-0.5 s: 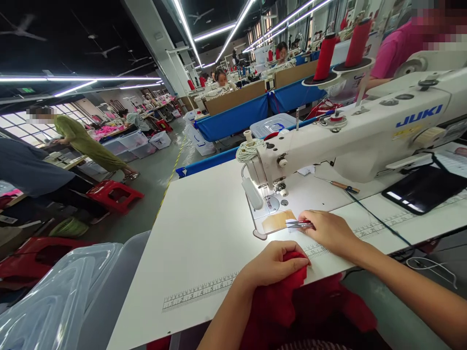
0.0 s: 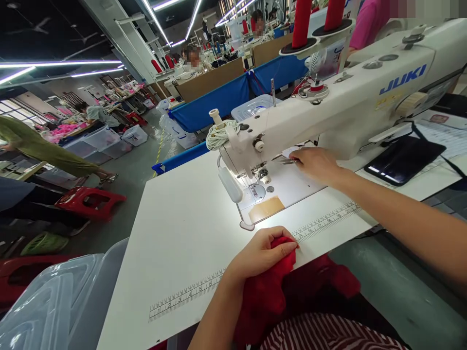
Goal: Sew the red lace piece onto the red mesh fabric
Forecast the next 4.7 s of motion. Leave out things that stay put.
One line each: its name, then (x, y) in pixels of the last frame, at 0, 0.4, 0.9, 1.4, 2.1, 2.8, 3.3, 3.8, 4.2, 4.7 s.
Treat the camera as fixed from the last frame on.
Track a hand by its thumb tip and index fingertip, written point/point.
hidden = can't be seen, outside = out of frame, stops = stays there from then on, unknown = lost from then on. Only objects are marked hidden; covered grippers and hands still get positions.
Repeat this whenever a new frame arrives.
red lace and mesh fabric: (271, 272) (271, 270) (271, 272) (274, 272) (275, 290) (282, 274) (282, 269) (287, 274) (303, 261) (296, 260)
red-handled thread snips: (293, 160) (288, 153) (279, 161) (326, 191) (334, 189) stops
left hand: (304, 245)/(297, 251) (301, 240)/(295, 247) (297, 234)/(291, 246) (291, 227)/(287, 241) (264, 281)/(251, 234) (251, 258)/(247, 238) (244, 256)/(253, 264) (262, 277)/(261, 262) (264, 285)/(267, 293) (260, 294)/(262, 272)
right hand: (294, 161)/(285, 162) (284, 160)/(286, 156) (280, 166)/(276, 163) (331, 196)/(326, 189) (282, 278)/(264, 270) (287, 253)/(277, 239) (300, 242)/(286, 236) (298, 242)/(283, 233) (325, 221)/(307, 212) (304, 230)/(302, 222)

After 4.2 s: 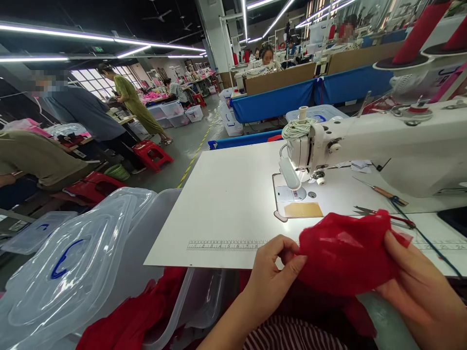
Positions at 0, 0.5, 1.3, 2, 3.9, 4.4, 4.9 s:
red lace and mesh fabric: (344, 253) (339, 247) (320, 253) (312, 238) hidden hidden (297, 237)
left hand: (305, 252)/(300, 262) (298, 257)/(301, 245) (302, 230)/(312, 242) (324, 257)/(314, 234) unknown
right hand: (380, 229)/(357, 219) (356, 227)/(352, 224) (340, 243)/(327, 235) (319, 232)/(303, 222) unknown

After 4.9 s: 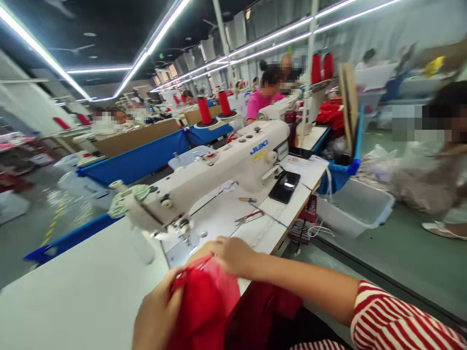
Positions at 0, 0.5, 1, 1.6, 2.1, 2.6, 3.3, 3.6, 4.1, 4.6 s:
red lace and mesh fabric: (204, 301) (210, 302) (220, 282) (214, 280) (215, 279) stops
left hand: (181, 280)/(190, 275) (183, 269)/(189, 270) (209, 272)/(197, 257) (203, 270)/(192, 255) (200, 269)/(193, 254) (200, 266)/(193, 253) (203, 270)/(194, 253) stops
right hand: (219, 256)/(215, 258) (201, 280)/(189, 284) (207, 258)/(192, 266) (207, 251)/(193, 257) (211, 248)/(195, 253) (207, 246)/(195, 250) (209, 245)/(194, 251) stops

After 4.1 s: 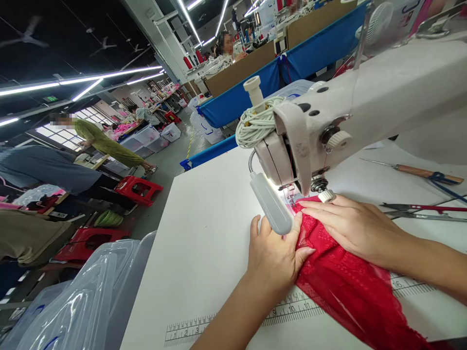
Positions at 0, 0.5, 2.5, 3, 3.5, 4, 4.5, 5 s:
red lace and mesh fabric: (341, 274) (340, 272) (310, 230) (334, 264) (346, 274) (349, 274) (345, 270) (346, 269)
right hand: (327, 218)/(299, 211) (329, 218)/(300, 211) (310, 216)/(297, 212) (320, 225)/(305, 226) (333, 228)/(306, 230) (332, 227)/(307, 231) (325, 219)/(307, 224) (330, 225)/(308, 230)

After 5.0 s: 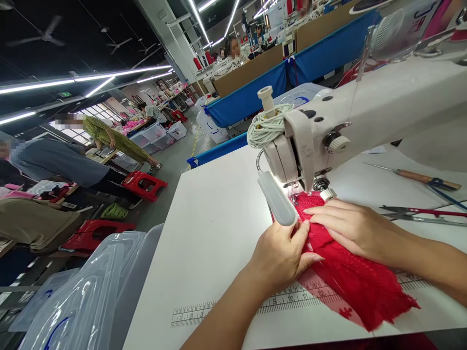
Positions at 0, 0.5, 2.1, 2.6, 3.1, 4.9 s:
red lace and mesh fabric: (343, 264) (341, 264) (318, 242) (318, 242) (319, 239) (315, 206)
left hand: (329, 261)/(308, 224) (337, 271)/(308, 220) unknown

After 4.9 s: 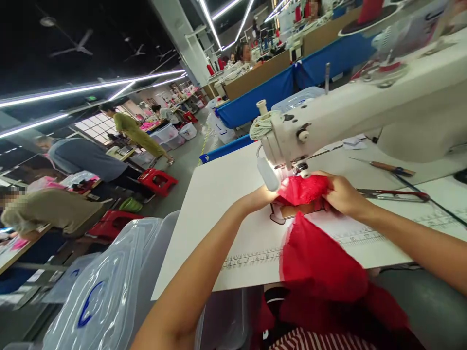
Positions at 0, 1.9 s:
red lace and mesh fabric: (303, 190) (311, 209)
left hand: (295, 190)/(287, 199) (292, 204)/(290, 212)

